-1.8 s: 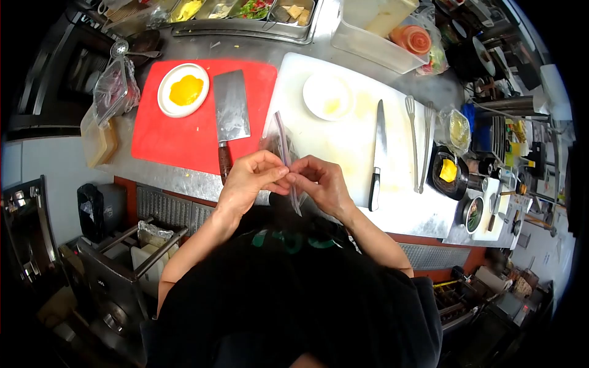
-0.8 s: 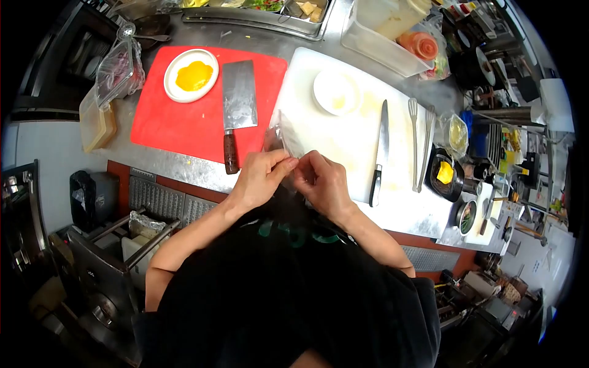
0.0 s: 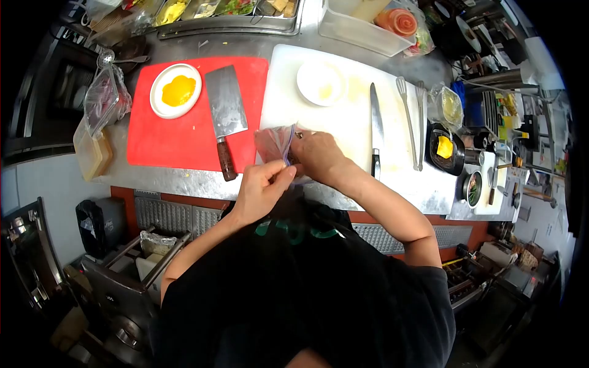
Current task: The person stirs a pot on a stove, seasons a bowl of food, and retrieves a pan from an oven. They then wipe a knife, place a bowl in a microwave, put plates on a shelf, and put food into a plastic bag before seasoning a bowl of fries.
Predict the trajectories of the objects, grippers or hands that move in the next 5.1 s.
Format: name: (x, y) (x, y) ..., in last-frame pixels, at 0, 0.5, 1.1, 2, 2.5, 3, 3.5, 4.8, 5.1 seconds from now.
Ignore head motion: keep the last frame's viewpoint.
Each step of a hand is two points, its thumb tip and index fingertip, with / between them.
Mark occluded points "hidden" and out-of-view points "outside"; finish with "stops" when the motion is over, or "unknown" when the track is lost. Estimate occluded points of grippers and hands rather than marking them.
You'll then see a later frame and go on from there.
clear zip bag of shredded meat: (279, 149) (288, 144) (301, 119) (291, 122) (295, 127) (297, 124) (313, 148) (317, 166) (316, 170)
handful of shredded meat: hidden hidden (336, 89) (320, 85) stops
left hand: (290, 169)/(279, 181) (281, 166)/(286, 128) (291, 131)/(290, 99) (284, 139)/(282, 107) (289, 148)/(284, 109) (290, 143)/(286, 103) (286, 145)/(277, 140) (327, 151)/(325, 148) (318, 154)/(314, 152)
right hand: (296, 159)/(295, 139) (299, 152)/(291, 142) (349, 97)/(346, 82) (312, 118)/(303, 111) (319, 115)/(317, 109) (340, 98)/(339, 78) (349, 156)/(352, 145) (340, 160)/(344, 160) (340, 166)/(344, 166)

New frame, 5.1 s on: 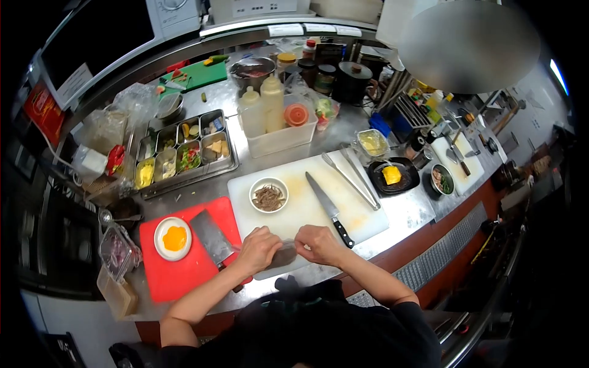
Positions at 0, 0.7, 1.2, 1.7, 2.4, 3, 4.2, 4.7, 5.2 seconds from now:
clear zip bag of shredded meat: (283, 255) (283, 258) (281, 262) (278, 272) (315, 304) (311, 333) hidden hidden hidden
white dish of yellow sauce: (173, 238) (173, 238) (173, 238) (173, 238) (173, 238) (173, 238) (173, 238) (178, 238) (257, 262)
left hand: (280, 244)/(277, 244) (275, 254)/(273, 254) (270, 257)/(270, 256) (271, 263)/(268, 263) (304, 309)/(309, 304) (309, 328)/(305, 328) (304, 315)/(300, 313) (278, 274)/(280, 283) (260, 283)/(267, 285)
right hand: (297, 244)/(299, 243) (297, 253)/(304, 251) (293, 260)/(299, 257) (290, 266)/(293, 264) (318, 320)/(331, 320) (347, 305)/(348, 296) (387, 306)/(387, 303) (467, 58)/(467, 56) (454, 27)/(454, 27)

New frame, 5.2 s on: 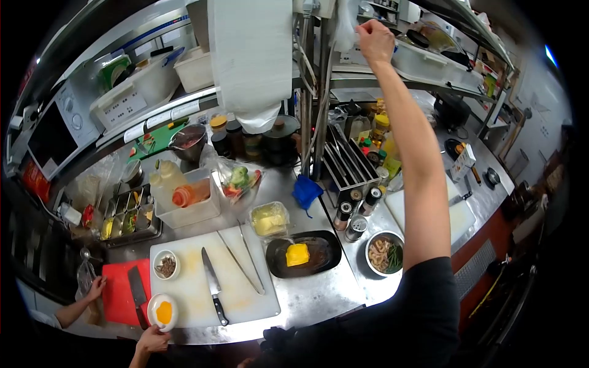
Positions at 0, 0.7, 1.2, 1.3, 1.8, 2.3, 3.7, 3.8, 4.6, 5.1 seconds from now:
handful of shredded meat: (166, 267) (166, 267) (166, 267) (166, 267) (166, 267) (155, 259) (146, 264) (146, 264) hidden hidden
small white bowl: (166, 265) (166, 265) (166, 265) (166, 265) (166, 265) (158, 258) stops
white dish of yellow sauce: (163, 313) (173, 303) stops
thin clear plastic sheet: (345, 26) (212, 292) (150, 267) (151, 268) (166, 268) (164, 266) (145, 269) (145, 269) hidden hidden
left hand: (162, 329)/(165, 332) (204, 296)/(209, 295) (153, 281)/(160, 280) (152, 274)/(157, 274) (158, 272)/(159, 274) (153, 270)/(155, 272) outside outside outside (59, 322)/(60, 321)
right hand: (359, 26)/(362, 26) (205, 291)/(189, 258) (166, 269)/(171, 271) (163, 261)/(169, 265) (178, 253)/(183, 258) (163, 241)/(171, 246) (169, 362)/(166, 360) outside (45, 305)/(45, 302) unknown

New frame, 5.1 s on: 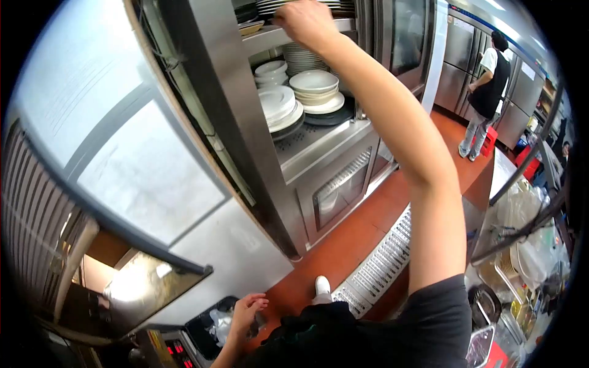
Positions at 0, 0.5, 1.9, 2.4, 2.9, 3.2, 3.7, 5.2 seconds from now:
round gray plate: hidden hidden hidden hidden hidden hidden (260, 360) outside
left hand: (261, 300)/(263, 296) (262, 253)/(268, 253) (251, 19)/(246, 23) unknown
right hand: (281, 22)/(286, 21) outside (236, 5)/outside unknown

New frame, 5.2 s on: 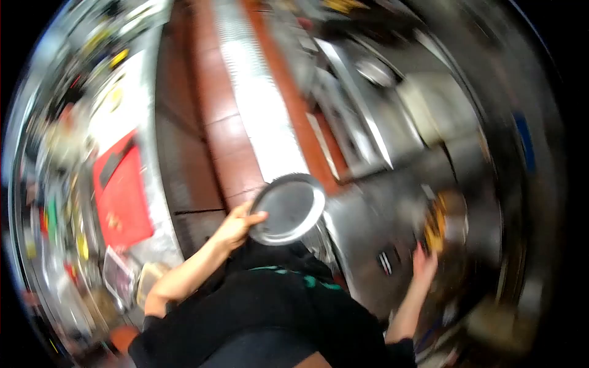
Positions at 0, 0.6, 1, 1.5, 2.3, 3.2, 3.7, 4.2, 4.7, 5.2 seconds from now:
round gray plate: (286, 210) (138, 126) (111, 146) (104, 129) stops
large steel bowl of potato wedges: (444, 223) (301, 59) (173, 26) (143, 43) (133, 41) stops
pink salt grinder with black cap: hidden hidden hidden (112, 40) (112, 40) (112, 41) (117, 11) (130, 15) (126, 17) (120, 28)
left hand: (264, 216)/(267, 203) (132, 131)/(131, 132) (113, 147)/(115, 155) (130, 51)/(135, 53) (140, 47)/(136, 56) (141, 37)/(142, 45) (119, 7)/(111, 17) (123, 18)/(124, 20) (122, 25)/(122, 25) (115, 34)/(115, 35)
right hand: (437, 248)/(426, 242) (340, 97)/(343, 101) (193, 17)/(196, 21) (156, 25)/(159, 28) (146, 26)/(147, 30) (113, 41)/(108, 40) (121, 6)/(110, 15) (134, 7)/(128, 17) (129, 9)/(120, 19) (121, 20)/(115, 27)

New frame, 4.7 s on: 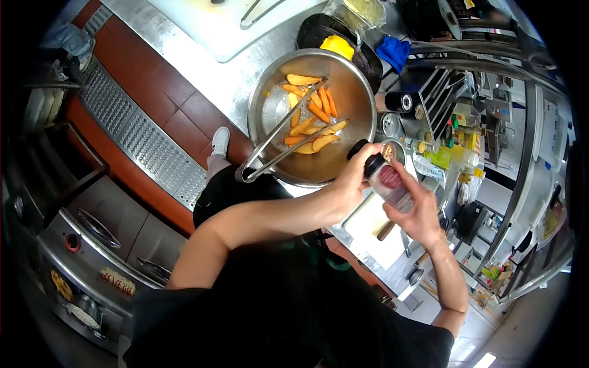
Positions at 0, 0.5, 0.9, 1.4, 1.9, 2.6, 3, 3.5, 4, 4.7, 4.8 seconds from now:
pink salt grinder with black cap: (382, 177) (361, 121) (377, 180) (424, 139) (421, 136) (416, 133) stops
black pepper grinder: (415, 112) (415, 112) (415, 112) (415, 112) (459, 144) (374, 168) (371, 116) (369, 138) (408, 164) (415, 122) (411, 123)
left hand: (377, 145)/(384, 154) (354, 86)/(361, 96) (373, 147)/(369, 150) (422, 130)/(430, 110) (462, 164)/(468, 135) (358, 139)/(362, 145) (349, 89)/(358, 97) (349, 100)/(355, 104) (439, 158)/(427, 137) (412, 126)/(430, 119) (412, 119)/(429, 115)
right hand: (390, 207)/(393, 159) (388, 157)/(380, 113) (382, 215)/(398, 170) (417, 135)/(428, 134) (432, 168)/(467, 163) (395, 198)/(383, 160) (395, 141)/(375, 103) (381, 165)/(384, 121) (401, 199)/(422, 161) (385, 236)/(384, 226) (376, 240)/(375, 230)

